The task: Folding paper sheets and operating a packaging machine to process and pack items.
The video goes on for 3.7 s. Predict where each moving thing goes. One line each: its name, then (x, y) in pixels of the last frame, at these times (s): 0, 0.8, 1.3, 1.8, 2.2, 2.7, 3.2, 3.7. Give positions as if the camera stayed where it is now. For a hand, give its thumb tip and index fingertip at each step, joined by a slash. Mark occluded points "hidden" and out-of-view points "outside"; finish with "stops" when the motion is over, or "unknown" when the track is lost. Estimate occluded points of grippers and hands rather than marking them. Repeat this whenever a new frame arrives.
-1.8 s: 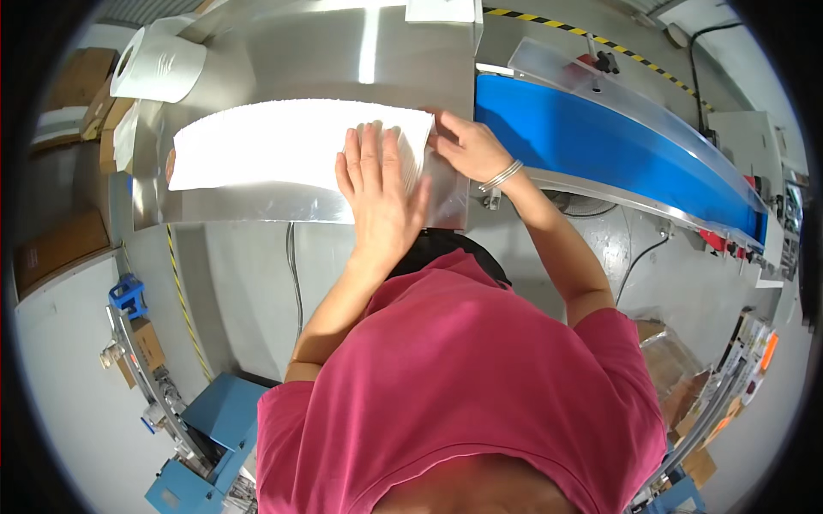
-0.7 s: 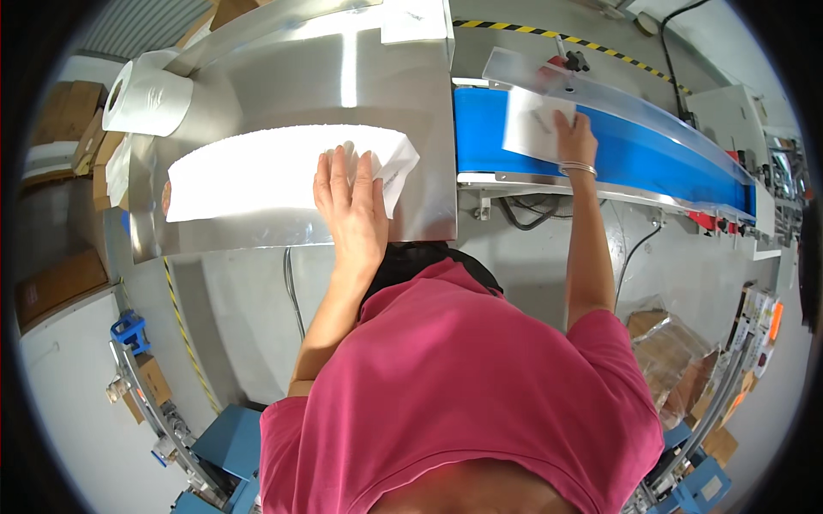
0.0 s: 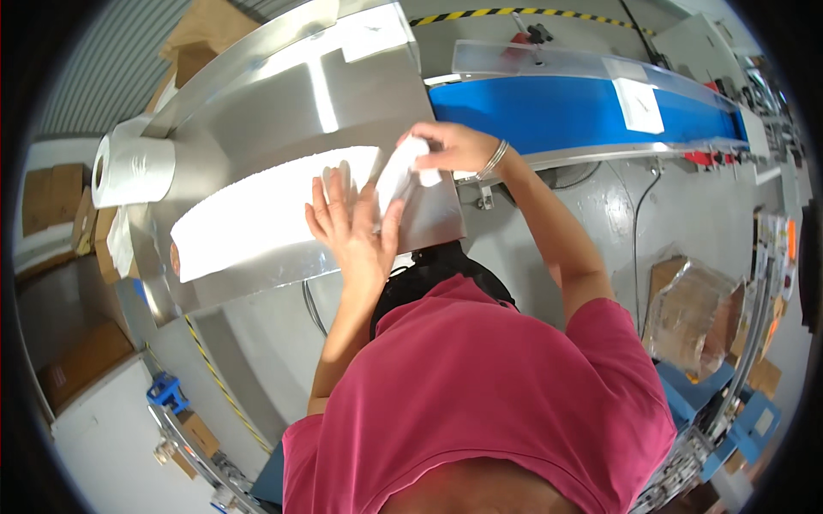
black floor fan: (566, 176) (566, 176) (566, 176) (566, 176) (566, 176) (552, 154) (551, 156) (566, 164)
small stack of white napkins: (401, 171) (586, 95) (586, 95) hidden hidden hidden hidden hidden
left hand: (391, 202)/(372, 186) (337, 196)/(333, 178) (306, 193)/(297, 180) (278, 192)/(268, 179) (234, 197)/(224, 187) (240, 209)/(228, 191) (221, 208)/(207, 194) (221, 209)/(210, 194)
right hand: (416, 163)/(409, 145) (640, 192)/(647, 190) (621, 233)/(621, 230) (616, 233)/(612, 232) (612, 181)/(609, 178) (594, 145)/(590, 138) (588, 143)/(587, 139) (590, 165)/(591, 162)

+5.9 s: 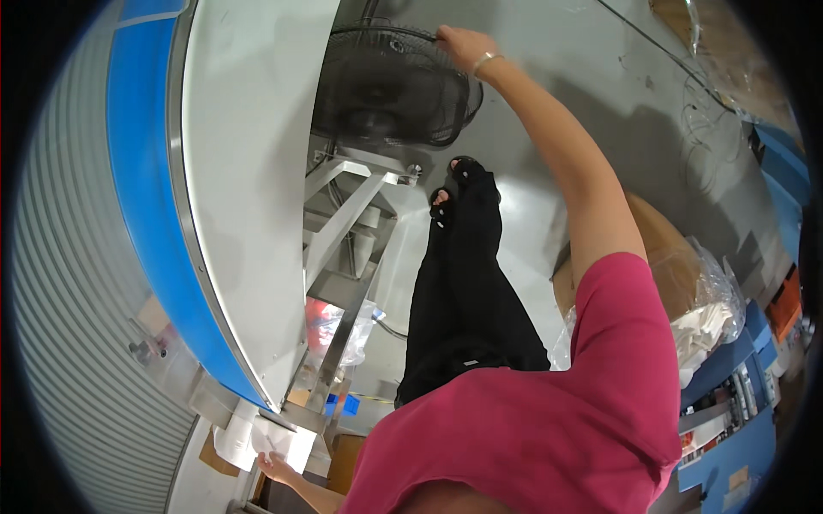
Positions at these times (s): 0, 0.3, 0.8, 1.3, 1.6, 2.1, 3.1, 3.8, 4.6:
black floor fan: (392, 90) (401, 96) (383, 158) stops
small stack of white napkins: hidden hidden hidden hidden hidden (267, 447) (262, 457) (212, 310) (119, 318)
left hand: (269, 455)/(261, 453) (268, 448)/(260, 446) (272, 437)/(259, 444) (275, 432)/(259, 438) (279, 435)/(263, 441) (283, 439)/(267, 440) (285, 438)/(269, 440) (276, 439)/(262, 442) (276, 441)/(264, 442)
right hand: (437, 41)/(440, 37) (459, 44)/(455, 39) (497, 174)/(497, 167) (277, 419)/(272, 409) (262, 404)/(249, 394) (264, 410)/(248, 401) (264, 415)/(250, 413) (192, 311)/(178, 292) (200, 322)/(192, 293)

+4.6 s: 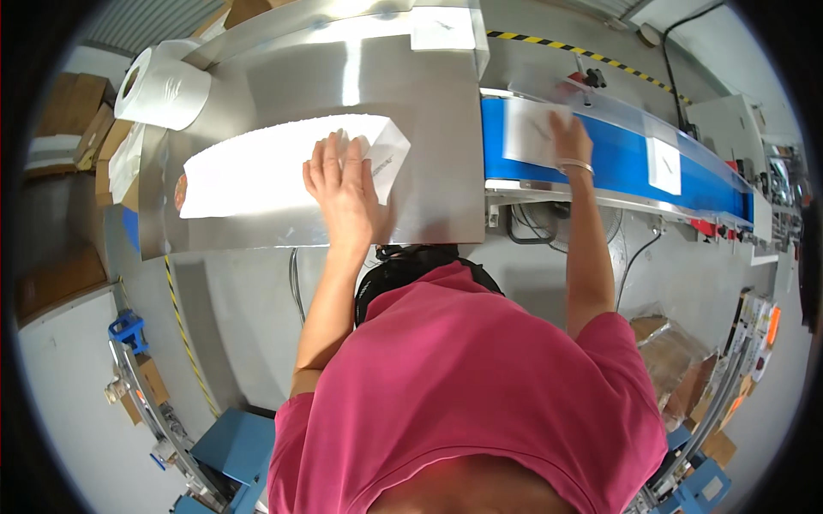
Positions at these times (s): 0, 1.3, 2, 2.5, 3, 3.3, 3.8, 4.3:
small stack of white napkins: (534, 132) (731, 194) (731, 194) (731, 194) hidden hidden hidden hidden
small stack of white napkins: hidden (399, 150) (694, 180) (694, 180) (694, 180) (694, 180) (694, 180) hidden
small stack of white napkins: hidden hidden (336, 146) (557, 137) (624, 154) stops
small stack of white napkins: hidden hidden hidden hidden (451, 137) (556, 135) (630, 152) (630, 152)
small stack of white napkins: hidden hidden hidden hidden hidden hidden (420, 145) (584, 141)
left hand: (363, 164)/(358, 141) (355, 165)/(337, 139) (348, 169)/(343, 143) (334, 169)/(334, 150) (321, 169)/(312, 146) (327, 173)/(326, 153) (311, 169)/(302, 147) (323, 177)/(328, 158)
right hand: (547, 116)/(564, 117) (424, 142)/(427, 129) (385, 152)/(380, 126) (515, 117)/(533, 97) (472, 115)/(479, 117) (517, 108)/(540, 93) (441, 120)/(447, 123) (385, 153)/(375, 117)

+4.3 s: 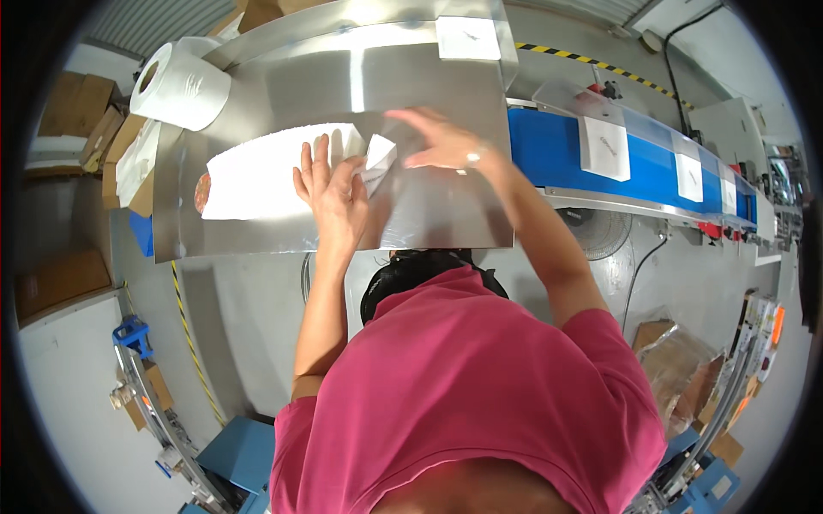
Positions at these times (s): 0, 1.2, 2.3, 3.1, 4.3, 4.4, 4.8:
long row of white folded napkins: (276, 173) (276, 173) (276, 173) (297, 173) (376, 167) stops
small stack of white napkins: (377, 161) (698, 179) (698, 179) (698, 179) hidden hidden hidden
small stack of white napkins: hidden (447, 148) (664, 165) (664, 165) hidden hidden hidden
small stack of white napkins: hidden hidden (559, 139) (735, 197) stops
left hand: (355, 179)/(361, 160) (321, 177)/(314, 152) (314, 174)/(303, 159) (246, 162)/(250, 160) (444, 193)/(455, 171) stops
right hand: (415, 158)/(404, 123) (465, 127)/(477, 121) (564, 120)/(579, 118) (373, 163)/(375, 122) (465, 173)/(453, 143) (467, 174)/(454, 144) (472, 179)/(465, 150)

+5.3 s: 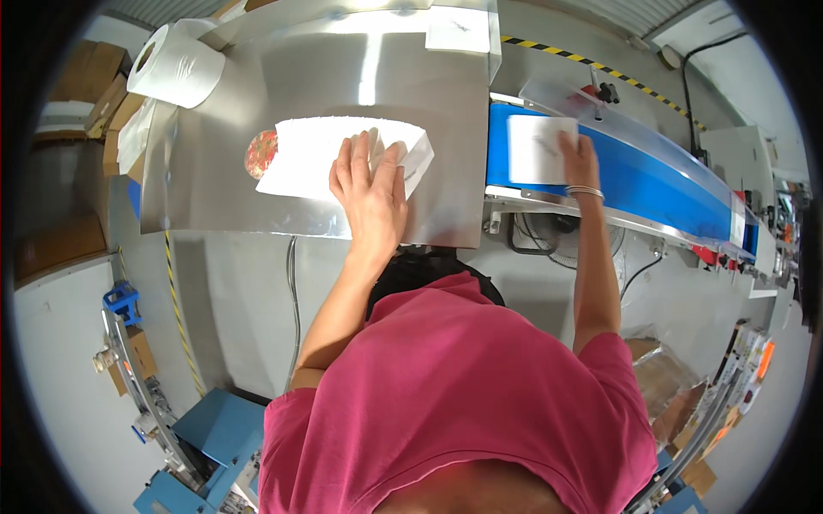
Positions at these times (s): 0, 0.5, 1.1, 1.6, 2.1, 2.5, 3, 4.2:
small stack of white napkins: (540, 149) (575, 151) (575, 151) (627, 172) (639, 180) (655, 190) stops
small stack of white napkins: hidden (418, 158) (478, 152) (574, 154) stops
small stack of white napkins: hidden hidden hidden hidden hidden (412, 164) (433, 171) hidden
left hand: (396, 171)/(395, 149) (401, 177)/(405, 158) (361, 166)/(364, 141) (347, 167)/(351, 145) (345, 177)/(349, 152) (388, 180)/(398, 160) (368, 157)/(358, 137) (685, 308)/(692, 297)
right hand: (557, 137)/(565, 141) (428, 172)/(421, 142) (494, 137)/(508, 131) (645, 164)/(644, 162) (644, 156)/(664, 151) (433, 169)/(426, 133) (418, 147)/(419, 115) (620, 323)/(604, 317)

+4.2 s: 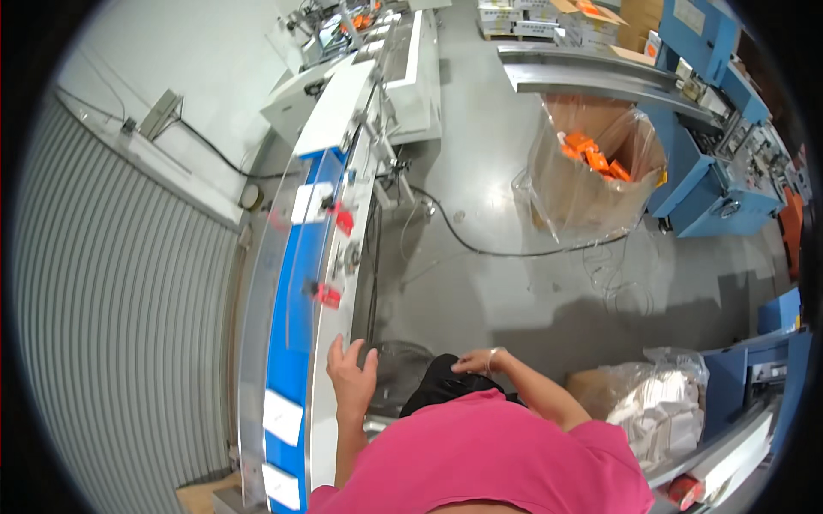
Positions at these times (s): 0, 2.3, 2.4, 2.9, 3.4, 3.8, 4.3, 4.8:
left hand: (373, 354)/(360, 342) (435, 16)/(431, 20) (432, 15)/(429, 19) (393, 13)/(394, 18) (389, 24)/(390, 28) (391, 21)/(394, 25) stops
right hand: (451, 367)/(457, 369) (478, 9)/(479, 10) (475, 8)/(476, 9) outside/(435, 0) outside stops

